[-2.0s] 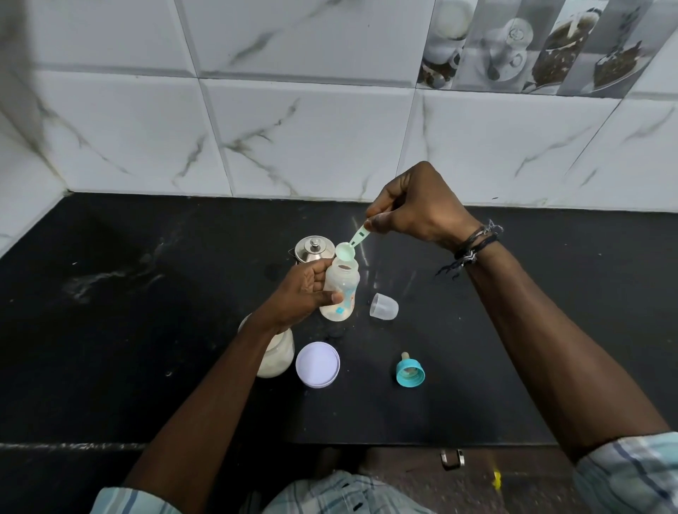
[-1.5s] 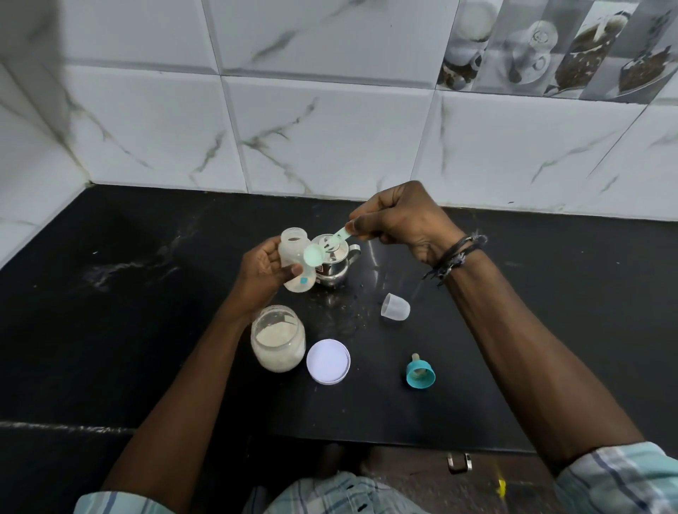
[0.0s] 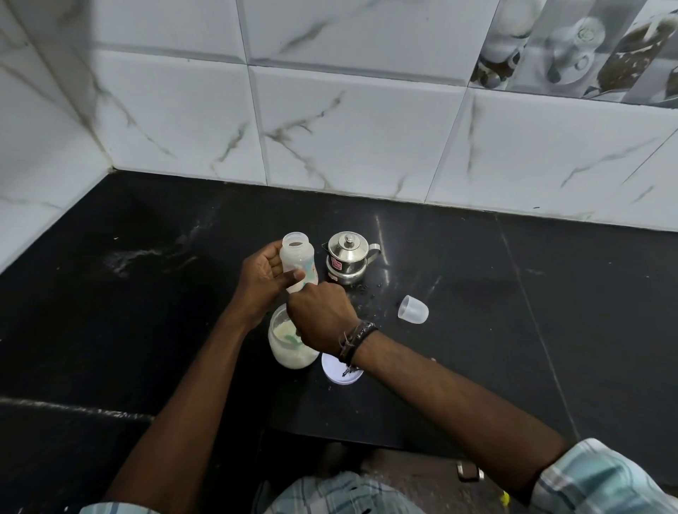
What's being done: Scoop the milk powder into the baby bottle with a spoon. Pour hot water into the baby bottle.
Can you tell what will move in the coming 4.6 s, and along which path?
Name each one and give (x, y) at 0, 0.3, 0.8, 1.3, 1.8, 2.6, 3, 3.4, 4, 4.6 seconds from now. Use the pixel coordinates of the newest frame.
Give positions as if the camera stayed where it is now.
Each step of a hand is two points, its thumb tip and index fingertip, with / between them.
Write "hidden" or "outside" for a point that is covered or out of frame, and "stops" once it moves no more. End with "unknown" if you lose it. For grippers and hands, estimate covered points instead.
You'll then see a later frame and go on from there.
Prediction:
baby bottle: (299, 261) (300, 262) (306, 260) (310, 264) (317, 264) (318, 267) (318, 267) (324, 265) (357, 257) (359, 271)
small steel kettle: (347, 258) (347, 258) (347, 258) (347, 258) (347, 258) (351, 255) (353, 256) (375, 250) (427, 232) (433, 237)
left hand: (308, 276)/(295, 248) (308, 276)/(296, 247) (316, 277)/(304, 248) (321, 283)/(308, 248) (324, 279)/(315, 247) (326, 283)/(315, 251) (325, 283)/(314, 252) (330, 281)/(320, 249) (364, 258)/(363, 237) (386, 285)/(370, 253)
right hand: (297, 310)/(297, 304) (302, 314)/(296, 309) (301, 300)/(304, 300) (380, 237)/(378, 243) (370, 238)/(377, 256) (370, 253)/(373, 262) (372, 256)/(375, 266) (399, 248)/(403, 259) (460, 218)/(455, 227) (467, 221)/(462, 230)

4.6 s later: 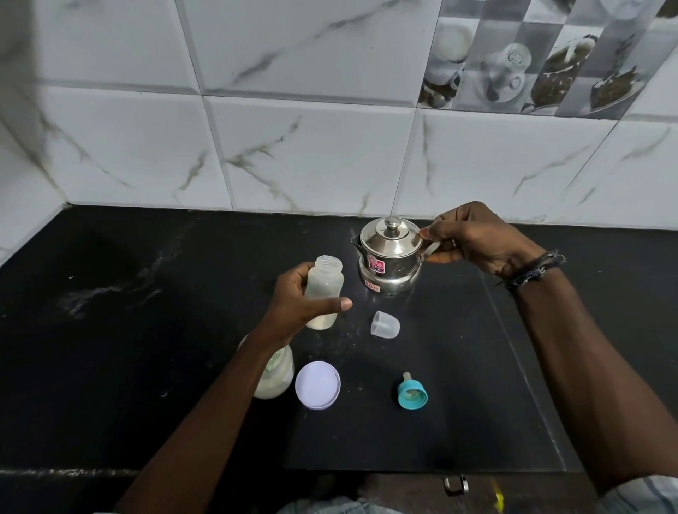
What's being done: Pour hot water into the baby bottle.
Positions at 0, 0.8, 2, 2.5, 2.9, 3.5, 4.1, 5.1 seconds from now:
baby bottle: (323, 293) (333, 298) (343, 304) stops
small steel kettle: (390, 254) (389, 256) (395, 270) (397, 270) (396, 268) stops
left hand: (349, 305)/(334, 274) (341, 288)/(342, 274) (356, 301)/(353, 280) (348, 308)/(350, 284) (358, 305)/(353, 283) (356, 302)/(353, 282) (353, 308)/(351, 283) (356, 309)/(352, 285)
right hand: (422, 236)/(419, 245) (421, 235)/(429, 244) (410, 241)/(419, 246) (407, 240)/(418, 244) (405, 238)/(417, 243) (404, 232)/(416, 238) (398, 232)/(413, 237) (396, 232)/(411, 239)

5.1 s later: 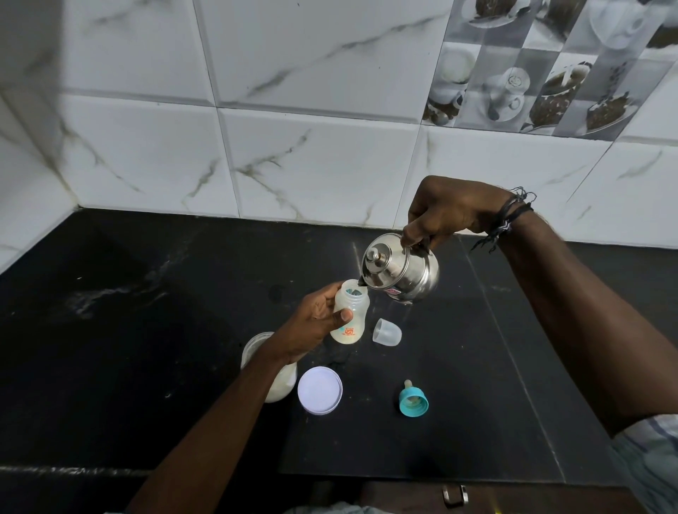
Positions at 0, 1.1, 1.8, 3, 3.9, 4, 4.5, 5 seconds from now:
baby bottle: (350, 313) (350, 312) (349, 312) (352, 310) (350, 309) (349, 309) (344, 301) (327, 288)
small steel kettle: (400, 268) (398, 266) (398, 266) (400, 263) (391, 264) (389, 264) (391, 267) (369, 263)
left hand: (361, 313)/(357, 291) (351, 313)/(354, 290) (359, 307)/(355, 286) (362, 306)/(356, 284) (360, 307)/(357, 288) (360, 305)/(355, 288) (354, 298)/(349, 279) (335, 284)/(331, 269)
right hand: (401, 240)/(416, 246) (397, 237)/(415, 241) (395, 235)/(414, 239) (398, 234)/(414, 240) (397, 238)/(412, 243) (401, 241)/(416, 243) (416, 248)/(423, 256) (388, 258)/(396, 266)

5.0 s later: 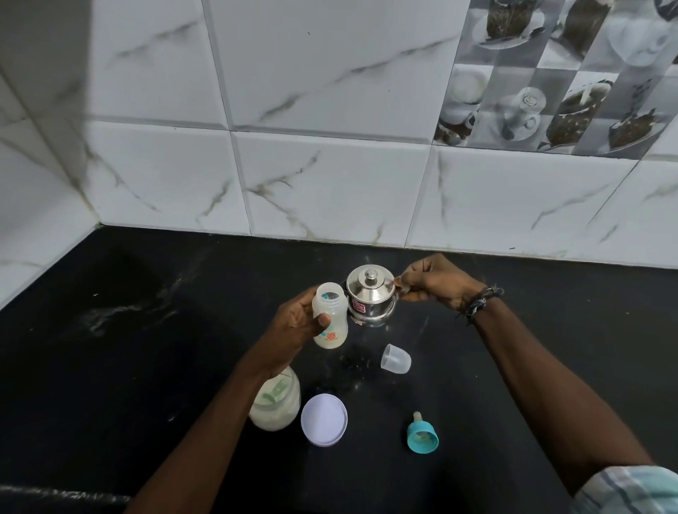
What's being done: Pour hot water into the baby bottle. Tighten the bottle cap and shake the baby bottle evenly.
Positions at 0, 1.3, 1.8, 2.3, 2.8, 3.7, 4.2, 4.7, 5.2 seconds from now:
baby bottle: (331, 316) (328, 317) (347, 331) (354, 335) (360, 339) (361, 355) (364, 354) (363, 349) (364, 348)
small steel kettle: (372, 295) (354, 320) (340, 313) stops
teal bottle ring with nipple: (422, 435) (422, 435) (422, 435) (423, 435) (385, 291) (370, 322) (372, 324) (368, 319) (370, 317)
left hand: (338, 313)/(336, 294) (334, 312)/(333, 292) (353, 328)/(349, 308) (362, 334)/(359, 311) (366, 342)/(361, 314) (370, 353)/(365, 316) (376, 355)/(365, 318) (374, 347)/(363, 317) (373, 347)/(365, 313)
right hand: (397, 283)/(405, 292) (368, 314)/(369, 316) (408, 382)/(438, 388) (402, 435)/(411, 423) (388, 290)/(388, 274) (363, 347)/(370, 285) (378, 343)/(381, 259) (372, 340)/(375, 258) (373, 339)/(375, 266)

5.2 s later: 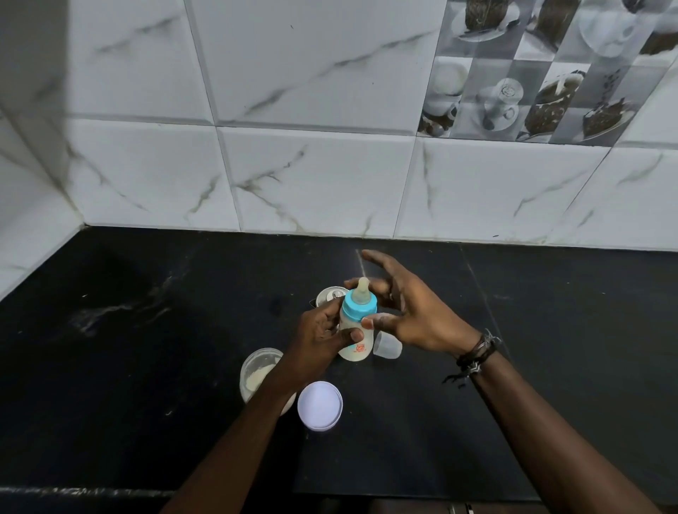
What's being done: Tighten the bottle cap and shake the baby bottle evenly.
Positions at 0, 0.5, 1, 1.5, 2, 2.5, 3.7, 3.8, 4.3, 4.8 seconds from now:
clear plastic bottle cap: (388, 346) (388, 346) (388, 346) (388, 346) (388, 346) (388, 346) (403, 272) (395, 268) (365, 287) (365, 295)
right hand: (364, 323)/(364, 253) (348, 326)/(371, 254) (357, 326)/(374, 262) (352, 321)/(372, 262) (356, 322)/(378, 268) (388, 306)/(391, 298) (401, 290)/(404, 258) (396, 284)/(392, 249) (371, 299)/(351, 257) (375, 307)/(351, 272)

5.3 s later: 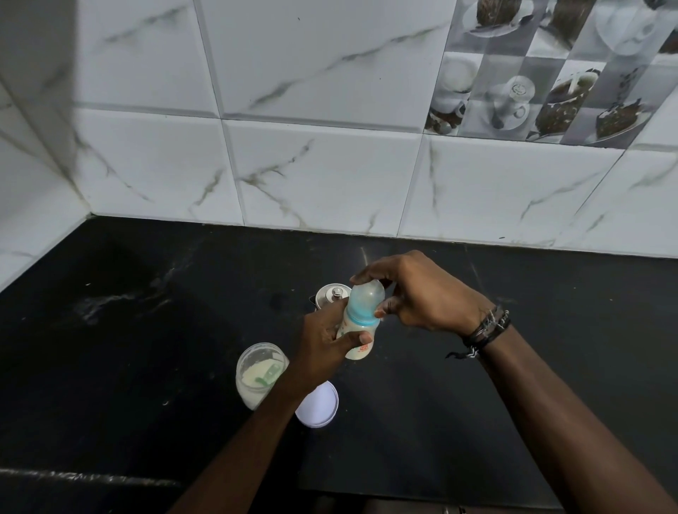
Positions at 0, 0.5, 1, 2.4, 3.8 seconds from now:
baby bottle: (358, 335) (359, 337) (363, 346) (364, 369) hidden
clear plastic bottle cap: (367, 298) (369, 307) (374, 313) (370, 346) (370, 342)
round lavender jar lid: (319, 405) (319, 405) (319, 405) (319, 405) (299, 346)
left hand: (377, 334)/(362, 301) (377, 335)/(369, 303) (377, 349)/(368, 308) (283, 384)/(245, 338) (289, 397)/(253, 350)
right hand: (386, 304)/(354, 279) (388, 314)/(356, 286) (369, 341)/(358, 286) (362, 376)/(363, 313) (290, 358)/(296, 331)

